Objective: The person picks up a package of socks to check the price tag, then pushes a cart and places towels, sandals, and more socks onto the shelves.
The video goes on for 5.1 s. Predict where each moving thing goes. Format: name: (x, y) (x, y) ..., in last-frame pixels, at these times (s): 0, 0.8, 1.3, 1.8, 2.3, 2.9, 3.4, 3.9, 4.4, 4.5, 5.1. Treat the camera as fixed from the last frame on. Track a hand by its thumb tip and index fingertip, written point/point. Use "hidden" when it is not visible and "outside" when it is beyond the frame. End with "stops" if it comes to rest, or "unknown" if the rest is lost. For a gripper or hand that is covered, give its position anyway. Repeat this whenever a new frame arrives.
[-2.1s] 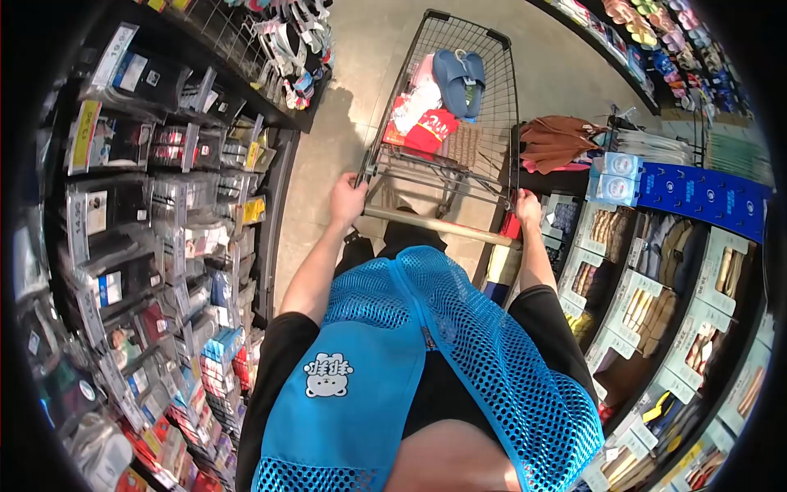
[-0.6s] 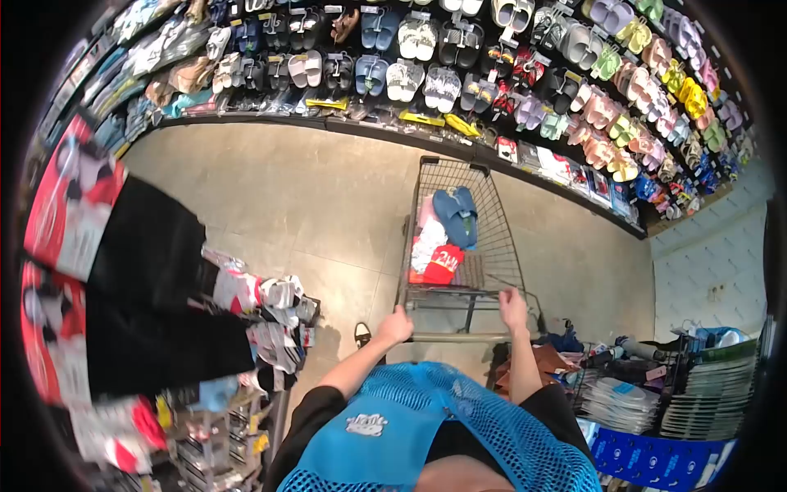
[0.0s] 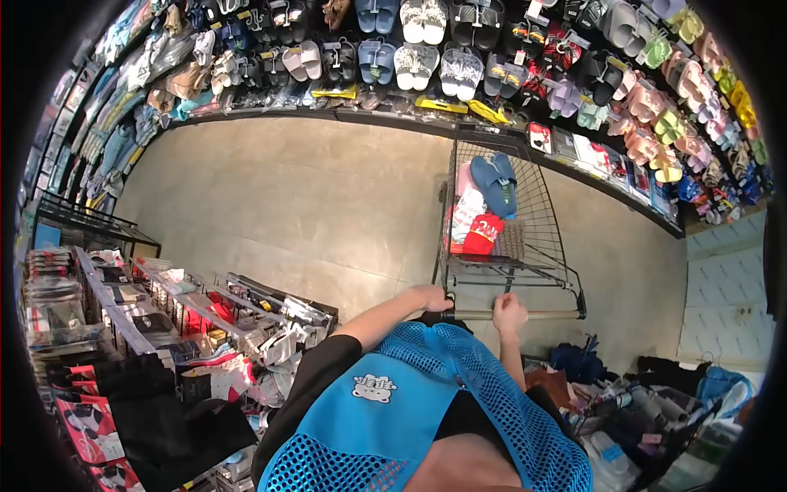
wire shopping cart: (502, 231) (514, 187) (501, 136) stops
blue sandals on a hanger: (494, 184) (494, 184) (494, 184) (494, 184) (494, 184) (532, 167) (491, 82) (379, 62) (361, 51) (362, 50) (359, 62)
left hand: (451, 307)/(434, 307) (303, 238)/(297, 245) (349, 151)/(346, 157) (354, 154)/(347, 159) (358, 151)/(351, 158) (345, 156)/(339, 163) (375, 53)/(375, 53) (348, 40)/(346, 40) (339, 22)/(338, 24) (340, 26)/(336, 30) (337, 45)/(338, 47)
right hand: (500, 295)/(502, 301) (533, 277)/(555, 289) (548, 215)/(558, 216) (506, 156)/(518, 157) (533, 167)/(538, 175) (537, 150)/(541, 154) (485, 74)/(493, 78) (366, 50)/(377, 53) (353, 38)/(360, 39) (353, 35)/(360, 37) (356, 62)/(362, 62)

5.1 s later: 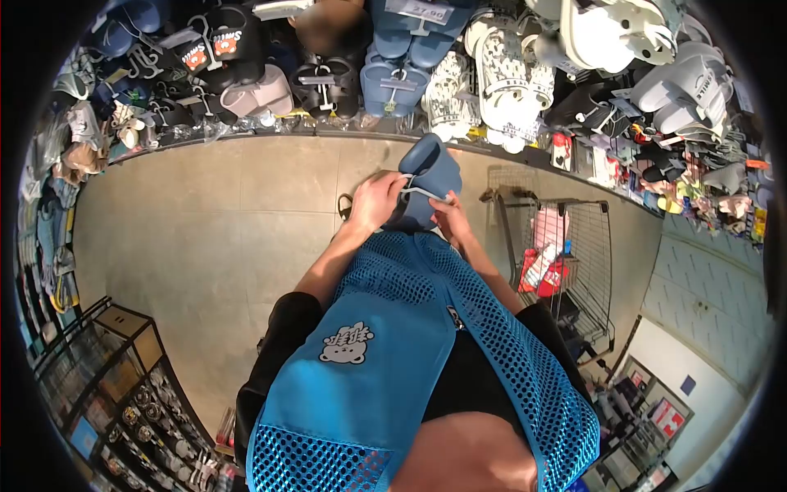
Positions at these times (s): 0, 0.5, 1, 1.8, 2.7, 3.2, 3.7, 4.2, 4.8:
blue sandals on a hanger: (425, 181) (412, 172) (410, 134) (429, 56) (412, 42) (417, 45) (417, 45) (417, 45) hidden
left hand: (402, 182)/(401, 178) (402, 166)/(401, 162) (385, 58)/(365, 46) outside (279, 203)/(280, 205) (295, 226)/(293, 232) (359, 159)/(353, 162) (458, 247)/(452, 241) (556, 288)/(560, 287)
right hand: (430, 200)/(436, 190) (429, 187)/(413, 180) (427, 143)/(427, 142) (434, 67)/(434, 68) (415, 52)/(419, 57) (416, 148)/(421, 128) (446, 321)/(446, 320) (447, 372)/(442, 368) (425, 374)/(419, 375)

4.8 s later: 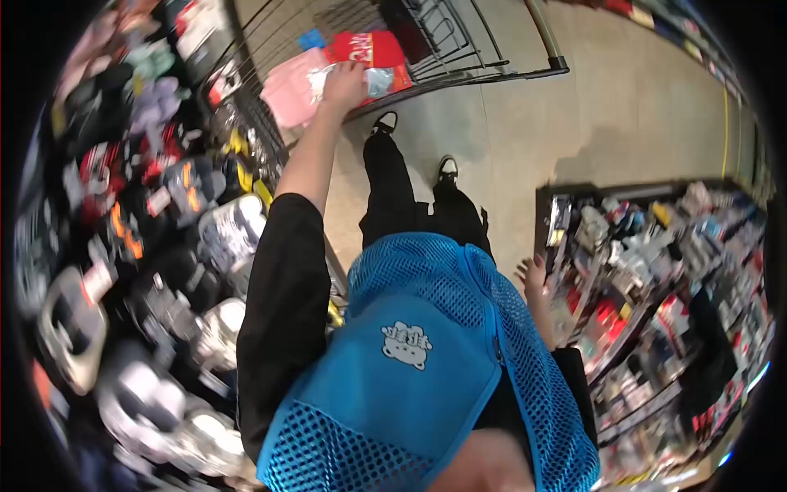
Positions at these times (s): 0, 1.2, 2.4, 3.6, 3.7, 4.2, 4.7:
wire shopping cart: (381, 49) (381, 49) (388, 52) (414, 196) (416, 214) (425, 266) (446, 246)
red sock bundle: (366, 50) (438, 98) (532, 384) (538, 377) (538, 378) (530, 379) (542, 375)
left hand: (361, 84)/(359, 70) (469, 148)/(470, 118) (536, 81)/(526, 94) (428, 295)/(425, 279) (432, 310)/(425, 296) (443, 346)/(424, 337) (522, 387)/(530, 374)
right hand: (526, 260)/(532, 255) (493, 166)/(500, 122) (533, 421)/(547, 406) (542, 403)/(549, 393) (542, 403)/(549, 395) (537, 407)/(543, 399) (548, 407)/(549, 409)

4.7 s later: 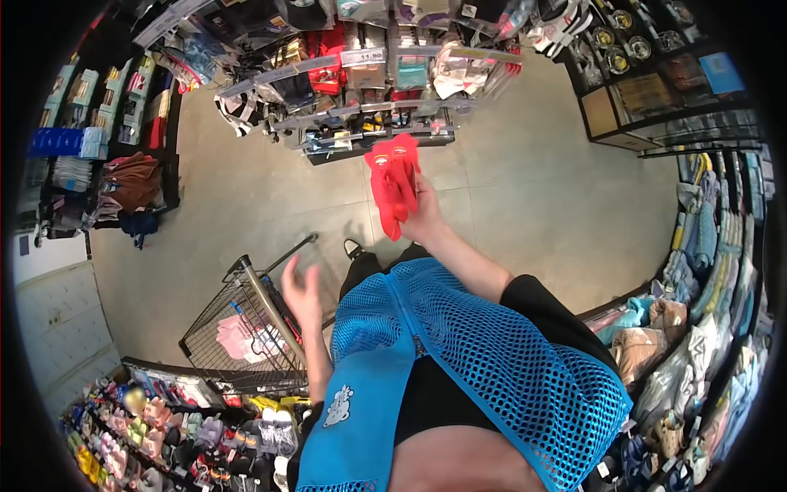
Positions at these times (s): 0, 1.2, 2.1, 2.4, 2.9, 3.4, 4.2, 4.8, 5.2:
wire shopping cart: (243, 326) (243, 326) (243, 326) (243, 326) (243, 326) (243, 326) (243, 326) (255, 332) (254, 338)
red sock bundle: (393, 182) (316, 157) (339, 95) (334, 93) (328, 97) (326, 102) (321, 89) stops
25.90 price tag holder: (283, 71) (283, 71) (316, 78) (317, 79) (318, 79) (317, 80) (279, 75) stops
left hand: (316, 268)/(296, 257) (311, 167)/(314, 140) (305, 72)/(309, 77) (310, 74)/(313, 75) (309, 74)/(314, 76) (309, 77)/(312, 79) (264, 303)/(255, 301) (304, 378)/(302, 381) (307, 384)/(303, 383)
right hand: (415, 171)/(404, 175) (317, 176)/(316, 142) (331, 101)/(338, 81) (325, 92)/(325, 77) (323, 91)/(327, 83) (325, 94)/(334, 94) (345, 127)/(368, 109) (193, 279)/(189, 269) (258, 351)/(251, 337)

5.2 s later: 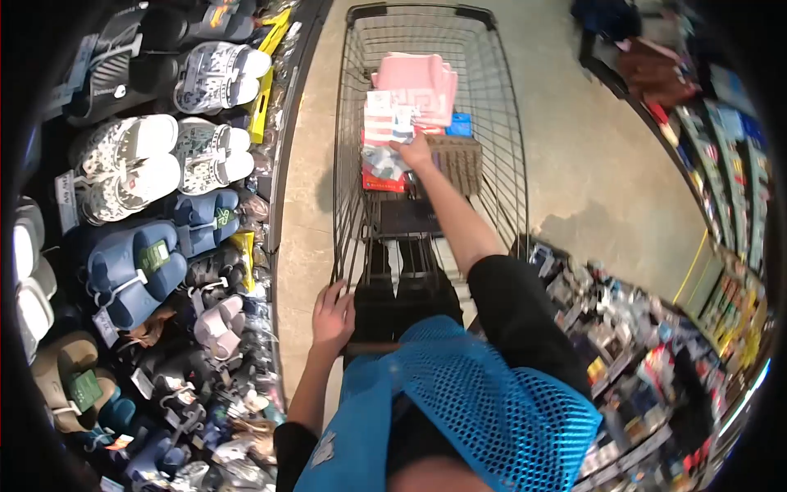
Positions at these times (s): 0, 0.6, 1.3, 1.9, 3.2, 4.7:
wire shopping cart: (424, 178) (415, 161) (423, 201) (553, 296) stops
pink-striped white sock pack: (379, 123) (372, 132) (422, 229) (511, 454) (513, 436) (483, 448)
blue-striped white sock pack: (402, 124) (380, 131) (394, 196) (469, 321) (519, 370) (484, 391)
left hand: (349, 302)/(350, 295) (339, 299)/(338, 293) (344, 305)/(340, 290) (439, 422)/(455, 408) (528, 435)/(527, 428) (484, 454)/(491, 444)
right hand: (390, 142)/(413, 131) (363, 141)/(388, 134) (426, 259)/(416, 222) (510, 463)/(520, 449) (511, 446)/(516, 440) (481, 458)/(486, 451)

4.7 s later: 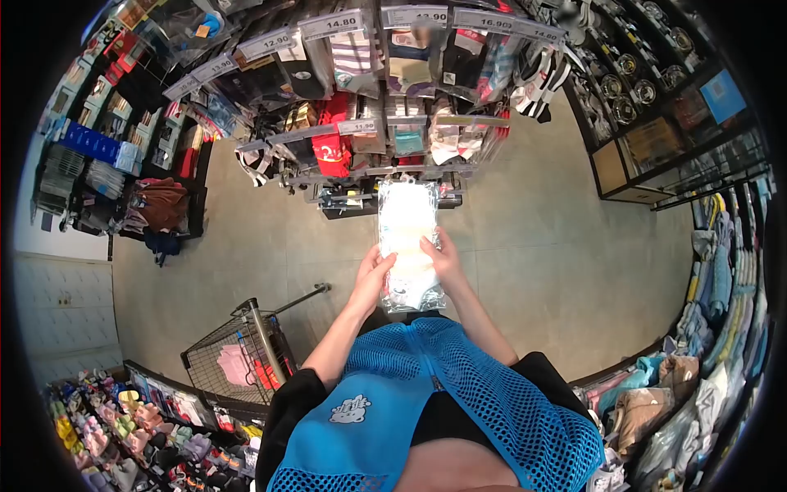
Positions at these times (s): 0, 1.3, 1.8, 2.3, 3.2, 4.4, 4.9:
pink-striped white sock pack: (409, 244) (370, 126) (357, 86) (352, 88) (355, 84) (351, 77) (340, 73)
blue-striped white sock pack: (387, 246) (360, 131) hidden hidden hidden hidden (355, 125)
14.80 price tag holder: (330, 25) (330, 25) (330, 33) (328, 49) (325, 63) (326, 78) (349, 66)
left hand: (394, 254)/(390, 240) (292, 82)/(283, 59) (308, 46)/(313, 25) (306, 52)/(313, 28) (300, 47)/(315, 22) (299, 51)/(314, 24) (311, 97)/(294, 79)
right hand: (424, 239)/(425, 226) (380, 140)/(390, 115) (367, 91)/(373, 72) (359, 98)/(363, 81) (362, 92)/(369, 79) (355, 76)/(361, 64) (360, 77)/(364, 70)

